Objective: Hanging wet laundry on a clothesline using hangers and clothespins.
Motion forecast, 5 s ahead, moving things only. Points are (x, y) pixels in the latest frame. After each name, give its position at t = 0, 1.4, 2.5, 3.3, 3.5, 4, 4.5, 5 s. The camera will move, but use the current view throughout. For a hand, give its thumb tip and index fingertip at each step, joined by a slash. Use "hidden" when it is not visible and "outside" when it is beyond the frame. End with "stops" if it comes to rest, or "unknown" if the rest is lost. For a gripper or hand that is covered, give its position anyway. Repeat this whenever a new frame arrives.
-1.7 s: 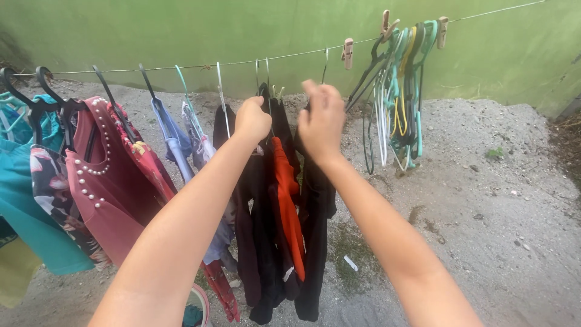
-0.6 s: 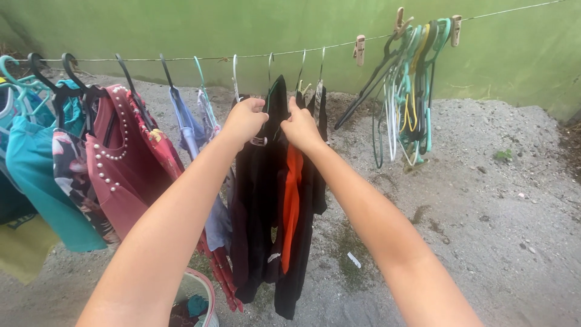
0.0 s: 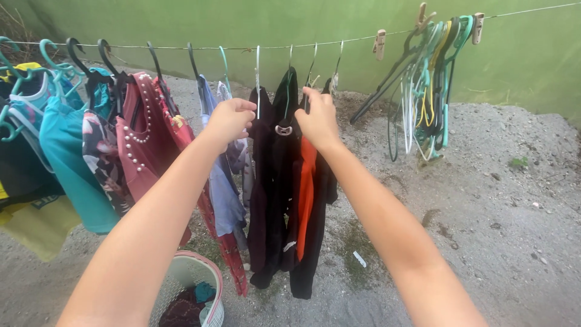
brown shorts: hidden outside outside (131, 322) (112, 317) outside (91, 315) (72, 326)
black and orange pants on a hanger: (306, 186) (247, 242) stops
left hand: (252, 116)/(255, 109) outside outside outside/(119, 326) outside/(104, 314) (60, 324)/(68, 312) outside (51, 326)/(47, 320)
right hand: (300, 113)/(307, 88) (113, 300)/(123, 300) outside (144, 301)/(143, 304) (120, 295)/(120, 299) (71, 306)/(75, 301) (99, 289)/(107, 282) (101, 293)/(87, 286)

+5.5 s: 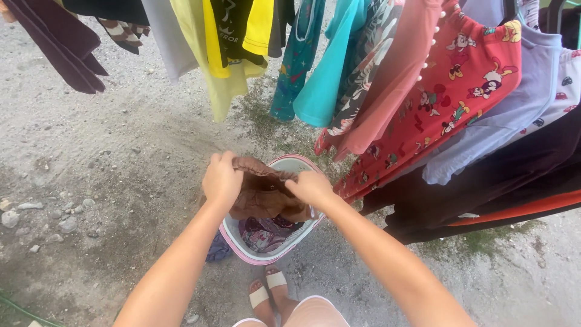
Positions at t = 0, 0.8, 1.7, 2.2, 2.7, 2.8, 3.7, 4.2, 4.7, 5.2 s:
brown shorts: (265, 193) (282, 195) (283, 200) (251, 203) (254, 221) (251, 223) (260, 212) (279, 204) (280, 211) (285, 223)
left hand: (236, 168)/(234, 158) (234, 185)/(222, 179) (238, 175)/(250, 182) (257, 166)/(264, 170) (251, 177)/(257, 195) (253, 176)/(257, 193) (262, 179)/(251, 191) (268, 183)/(262, 177) (282, 189)/(282, 176) (253, 185)/(259, 177)
right hand: (287, 186)/(304, 188) (318, 157)/(318, 165) (328, 169)/(327, 162) (268, 210)/(272, 219) (274, 209)/(273, 200) (268, 216)/(269, 206) (259, 231)/(273, 220) (263, 236)/(258, 226) (283, 217)/(287, 201) (346, 214)/(350, 197)

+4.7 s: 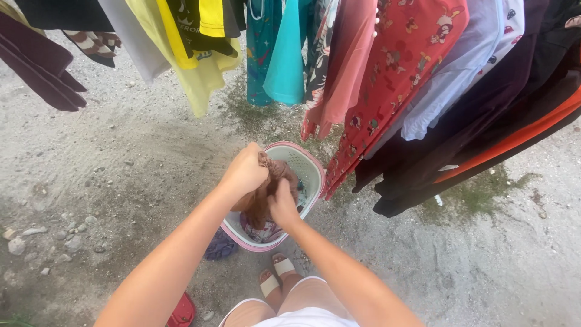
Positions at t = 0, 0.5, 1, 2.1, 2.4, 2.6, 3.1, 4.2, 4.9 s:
brown shorts: (265, 189) (272, 200) (296, 181) (487, 217) (536, 203) (542, 186) (522, 178) (544, 189) (539, 189)
left hand: (262, 166)/(260, 155) (235, 168)/(241, 161) (253, 161)/(258, 155) (507, 186)/(494, 180) outside outside/(577, 129) (560, 117)/(560, 120) outside (578, 126)/(577, 128)
right hand: (271, 196)/(272, 181) (328, 184)/(330, 168) (358, 199)/(348, 188) (562, 233)/(562, 220) outside outside outside outside outside

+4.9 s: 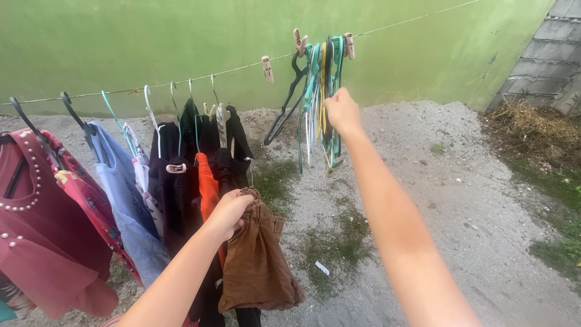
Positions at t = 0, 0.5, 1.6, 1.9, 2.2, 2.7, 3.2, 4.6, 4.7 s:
brown shorts: (257, 259) (257, 261) (249, 274) (245, 299) (236, 311) (233, 303) (222, 308) (274, 275) (274, 277)
black plastic hanger: (330, 86) (336, 91) (281, 191) (265, 215) (262, 220) (265, 234) (291, 232) (280, 240) (276, 242)
left hand: (251, 198)/(253, 199) (258, 208)/(259, 206) (253, 231)/(245, 212) (250, 263)/(256, 238) (246, 274)/(247, 246) (230, 248)/(228, 247) (221, 262)/(220, 243) (247, 255)/(248, 238) (259, 275)/(258, 245)
right hand: (327, 102)/(335, 103) (325, 133)/(336, 114) (270, 230)/(276, 234) (252, 230)/(253, 239) (249, 230)/(249, 238) (283, 217)/(301, 219) (308, 219)/(300, 231) (268, 239)/(283, 225) (263, 242)/(278, 226)

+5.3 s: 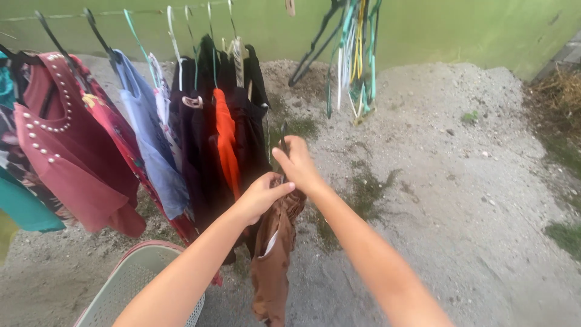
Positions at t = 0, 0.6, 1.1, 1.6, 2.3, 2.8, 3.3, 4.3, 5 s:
brown shorts: (274, 250) (277, 203) (279, 126) (286, 128) (280, 135) (280, 135) (280, 135) hidden hidden
black plastic hanger: (283, 163) (276, 109) (280, 33) (290, 41) (276, 33) (276, 33) hidden hidden hidden
light blue underwear: hidden hidden hidden hidden hidden (190, 287) (190, 287) (190, 287) (177, 288)
left hand: (292, 185)/(287, 181) (274, 123)/(280, 111) (254, 116)/(254, 106) (251, 109)/(251, 107) (225, 129)/(233, 127) (96, 221)/(111, 215) outside outside outside
right hand: (278, 152)/(285, 144) (275, 112)/(277, 108) (278, 42)/(277, 38) (287, 53)/(292, 46) (276, 65)/(275, 54) (135, 216)/(134, 211) (96, 306)/(107, 301) (198, 298)/(197, 299) (166, 291)/(168, 291)

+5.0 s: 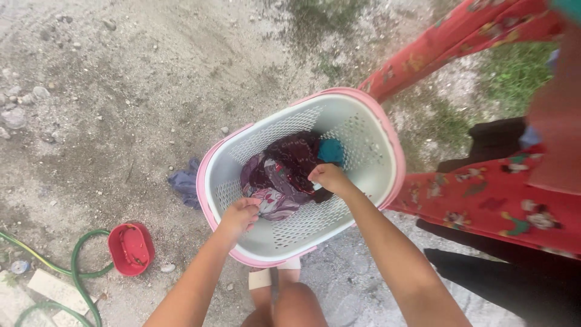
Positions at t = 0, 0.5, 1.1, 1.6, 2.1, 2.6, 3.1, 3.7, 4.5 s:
light blue underwear: (320, 183) (226, 176) outside outside outside outside outside outside outside
left hand: (258, 209)/(260, 203) (232, 225)/(219, 214) outside unknown
right hand: (311, 177)/(312, 178) (300, 144)/(277, 131) (133, 27)/outside outside unknown

